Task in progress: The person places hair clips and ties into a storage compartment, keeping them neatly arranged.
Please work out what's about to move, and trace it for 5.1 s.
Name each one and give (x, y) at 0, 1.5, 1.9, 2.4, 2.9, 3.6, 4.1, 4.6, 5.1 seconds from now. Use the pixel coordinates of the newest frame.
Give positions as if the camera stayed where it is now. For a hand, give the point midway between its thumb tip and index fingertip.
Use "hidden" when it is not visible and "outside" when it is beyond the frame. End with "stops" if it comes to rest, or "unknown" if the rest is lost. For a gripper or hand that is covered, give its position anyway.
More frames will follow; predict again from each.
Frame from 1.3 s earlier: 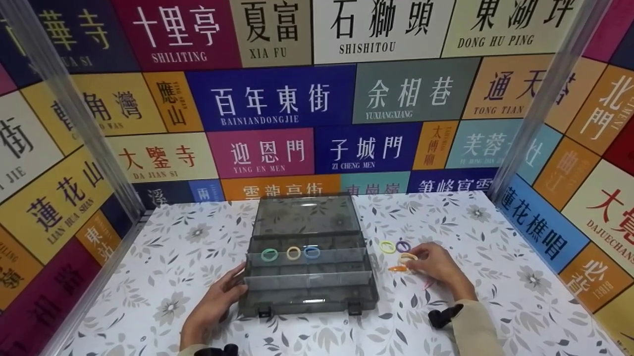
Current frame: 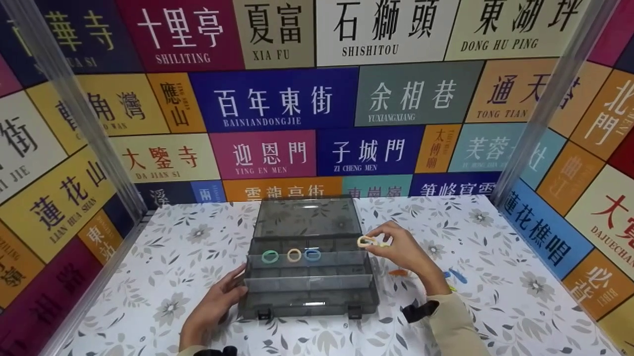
peach hair tie: (366, 241) (329, 239) (330, 244) (329, 245) (329, 251) stops
right hand: (372, 238) (337, 237) (334, 241) (335, 243) (335, 242) (360, 229) (386, 234) (401, 240) (409, 245)

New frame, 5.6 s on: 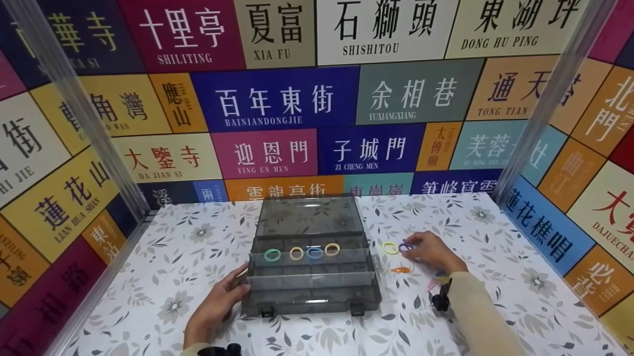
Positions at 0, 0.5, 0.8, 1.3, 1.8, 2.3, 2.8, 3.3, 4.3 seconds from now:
purple hair tie: (406, 246) (406, 244) (399, 235) (385, 227) (366, 227) (353, 234) (349, 239) stops
right hand: (409, 244) (408, 241) (403, 232) (388, 225) (367, 225) (356, 234) (353, 239) stops

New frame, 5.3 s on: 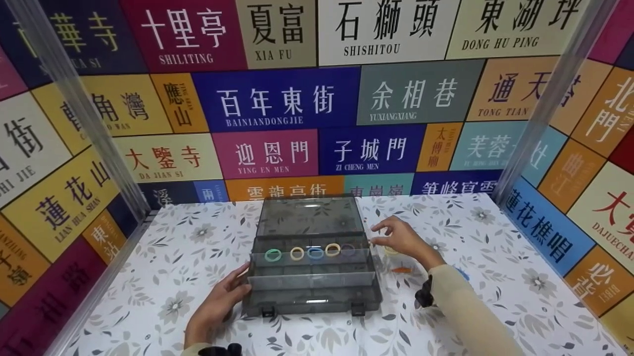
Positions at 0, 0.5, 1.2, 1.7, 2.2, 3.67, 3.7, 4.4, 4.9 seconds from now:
yellow hair tie: (389, 249) (389, 249) (391, 246) (390, 246) (388, 236) (299, 229) (298, 230) (283, 241) (283, 244)
right hand: (377, 232) (397, 239) (397, 244) (397, 246) (394, 235) (308, 227) (306, 227) (291, 240) (292, 244)

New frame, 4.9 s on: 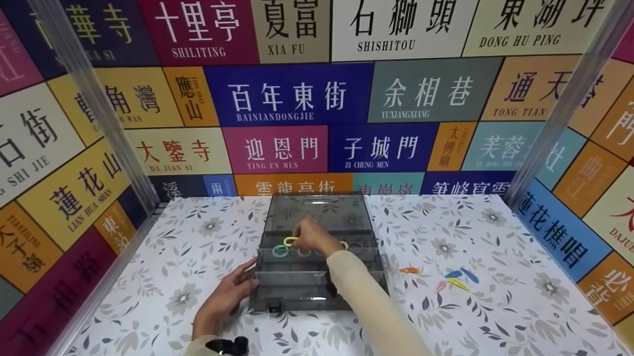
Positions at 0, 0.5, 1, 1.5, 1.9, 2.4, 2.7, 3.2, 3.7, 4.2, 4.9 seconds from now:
right hand: (299, 240) (299, 234) (302, 222) (328, 230) (380, 233) (420, 243) (417, 249) (414, 260) (417, 266) stops

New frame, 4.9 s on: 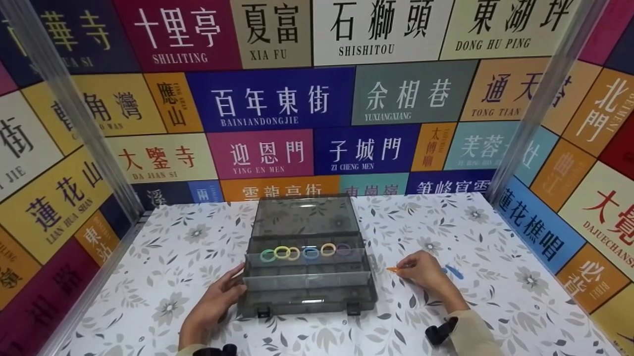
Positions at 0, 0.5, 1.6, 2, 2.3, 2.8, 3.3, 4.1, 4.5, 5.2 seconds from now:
orange hair clip: (394, 269) (393, 267) (361, 236) (339, 235) (323, 236) (298, 245) (278, 253) (258, 261) (255, 267) hidden
right hand: (403, 266) (403, 264) (370, 233) (348, 233) (332, 233) (307, 241) (284, 249) (267, 258) (264, 264) (264, 266)

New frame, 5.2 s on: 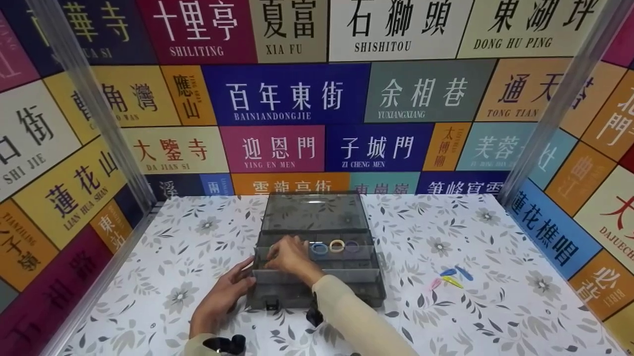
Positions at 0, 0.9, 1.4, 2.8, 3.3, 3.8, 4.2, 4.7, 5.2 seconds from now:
light blue hair clip: (465, 273) (465, 273) (465, 273) (465, 273) (463, 271) (463, 271) (462, 270) (461, 270) (455, 257)
right hand: (273, 260) (319, 243) (375, 242) (470, 261) (472, 266) (470, 269) (471, 270) (472, 270) (460, 254)

